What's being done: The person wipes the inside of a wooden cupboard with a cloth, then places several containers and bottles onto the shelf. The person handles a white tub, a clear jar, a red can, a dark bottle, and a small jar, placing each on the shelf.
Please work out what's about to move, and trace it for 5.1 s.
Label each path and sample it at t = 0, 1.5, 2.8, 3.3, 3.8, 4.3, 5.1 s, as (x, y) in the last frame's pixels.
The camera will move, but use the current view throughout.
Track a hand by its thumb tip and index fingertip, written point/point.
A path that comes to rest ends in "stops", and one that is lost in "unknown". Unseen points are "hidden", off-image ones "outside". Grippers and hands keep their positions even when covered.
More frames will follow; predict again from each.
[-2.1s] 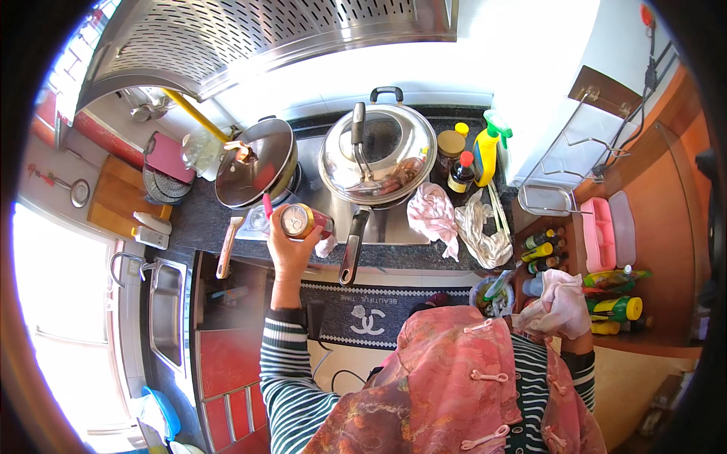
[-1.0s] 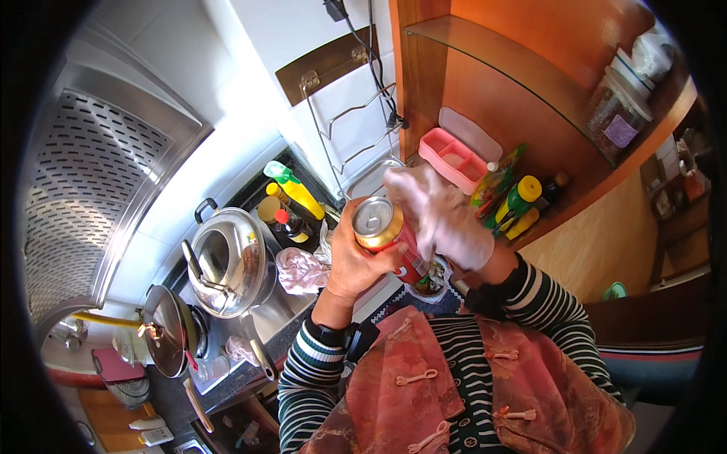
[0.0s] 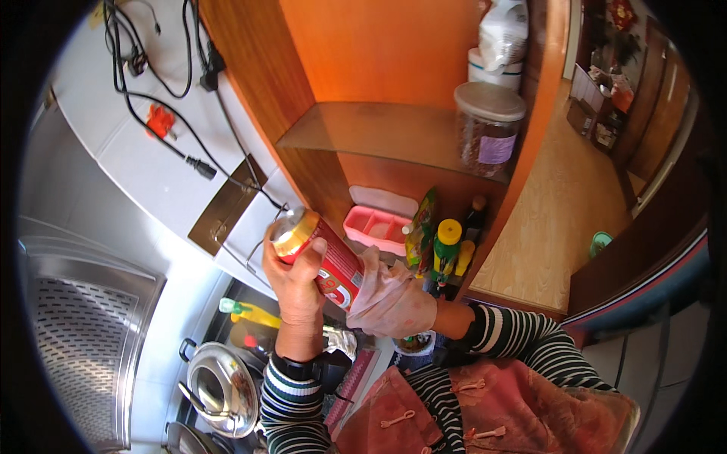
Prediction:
red beer can: (324, 261) (435, 75) (446, 85) stops
pale pink wiping cloth: (389, 300) (471, 295) (408, 317) (415, 313) (398, 318) (359, 333) (403, 305)
dark bottle with red cap: (257, 345) (257, 345) (257, 345) (262, 344) (255, 355) (293, 347) (369, 320)
left hand: (315, 241)/(295, 213) (434, 105)/(414, 83) (293, 353)/(276, 361) (285, 335)/(258, 346) (276, 347)/(259, 349) (344, 358)/(317, 323) (405, 337)/(390, 301)
right hand: (367, 303)/(369, 285) (444, 295)/(439, 297) (396, 326)/(392, 317) (397, 320)/(399, 309) (383, 325)/(384, 323) (341, 355)/(338, 345) (362, 310)/(372, 291)

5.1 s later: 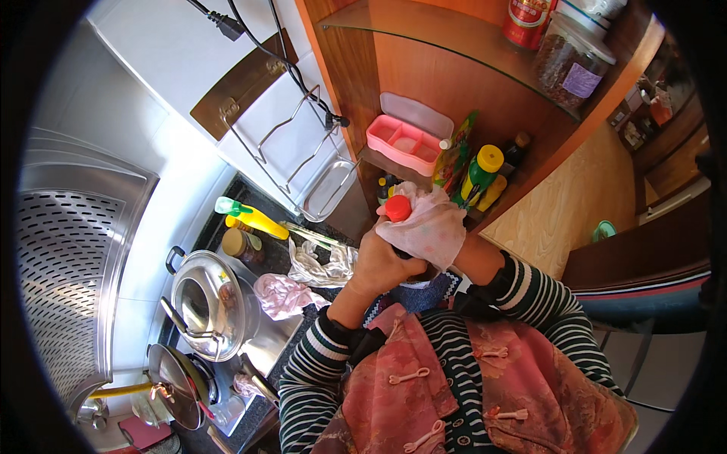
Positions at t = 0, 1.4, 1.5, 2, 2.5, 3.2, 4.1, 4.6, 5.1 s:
pale pink wiping cloth: (429, 226) (456, 203) (456, 205) (430, 210) (439, 210) (454, 216) (499, 233) (502, 228) (494, 226)
dark bottle with red cap: (406, 233) (421, 222) (425, 229) (399, 179) (402, 178) (425, 187) outside outside outside
left hand: (427, 262)/(415, 219) (414, 269)/(435, 239) (403, 267)/(447, 246) (410, 224)/(400, 195) (357, 192)/(361, 192) (418, 131)/(401, 131) outside outside outside
right hand: (384, 223)/(396, 205) (423, 190)/(409, 168) (430, 194)/(407, 173) (406, 225)/(399, 211) (408, 220)/(412, 208) (414, 218)/(414, 191) (475, 224)/(473, 226) (484, 208)/(483, 221) (466, 220)/(461, 208)

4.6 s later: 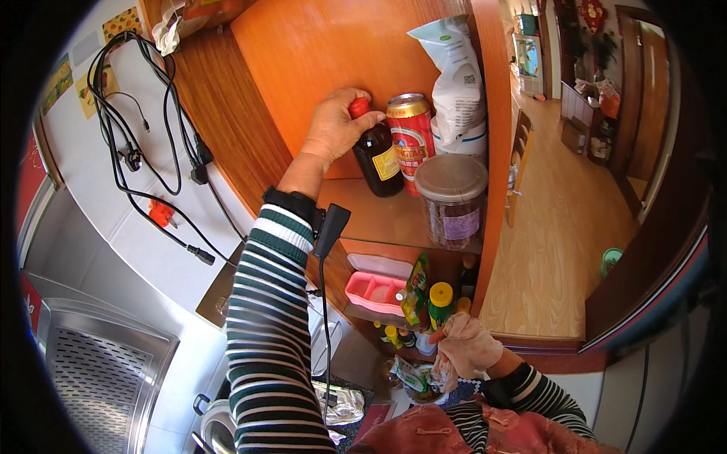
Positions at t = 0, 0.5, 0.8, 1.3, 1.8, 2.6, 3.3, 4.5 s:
pale pink wiping cloth: (466, 348) (457, 350) (436, 367) (412, 385) (420, 378) (423, 375) (378, 384) (410, 353)
clear jar with gold lid: (258, 395) (258, 395) (258, 395) (258, 395) (258, 394) (265, 395) (300, 401) (385, 391)
left hand: (379, 114)/(367, 101) (327, 182)/(325, 182) (334, 360)/(341, 365) (298, 393)/(282, 393) (284, 391)/(271, 395) (278, 389)/(260, 400) (294, 412)/(296, 391) (405, 406)/(378, 370)
right hand: (444, 338)/(446, 349) (428, 354)/(424, 344) (419, 384)/(417, 380) (424, 405)/(408, 397) (419, 397)/(393, 398) (420, 395)/(412, 386) (365, 401)/(355, 395) (390, 362)/(386, 359)

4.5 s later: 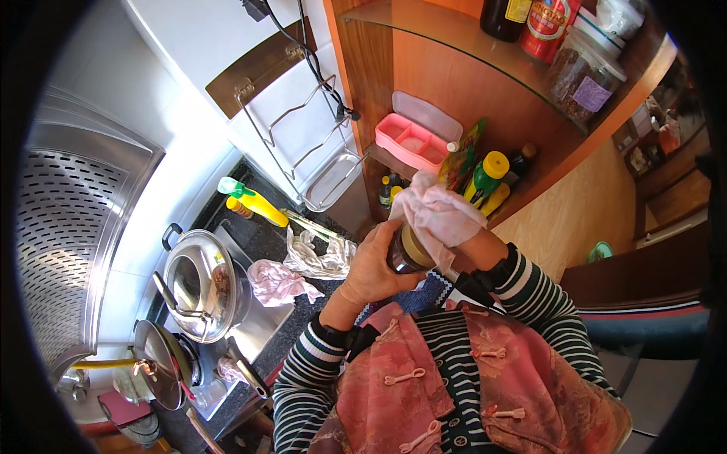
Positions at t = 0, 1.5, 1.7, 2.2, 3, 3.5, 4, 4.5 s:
pale pink wiping cloth: (437, 216) (464, 220) (460, 218) (451, 211) (439, 213) (433, 217) (439, 224) (511, 229)
clear jar with gold lid: (410, 249) (414, 223) (412, 220) (400, 218) (390, 201) (382, 156) (390, 83) outside
left hand: (420, 276)/(404, 221) (370, 213)/(407, 198) (371, 196)/(410, 192) (387, 239)/(398, 200) (382, 213)/(383, 183) (384, 182)/(359, 160) (390, 118)/(347, 78) outside
right hand: (412, 218)/(408, 214) (431, 246)/(441, 225) (422, 226)/(429, 215) (420, 205)/(420, 196) (411, 228)/(416, 202) (402, 202)/(408, 195) (416, 233)/(418, 223) (500, 224)/(483, 237)

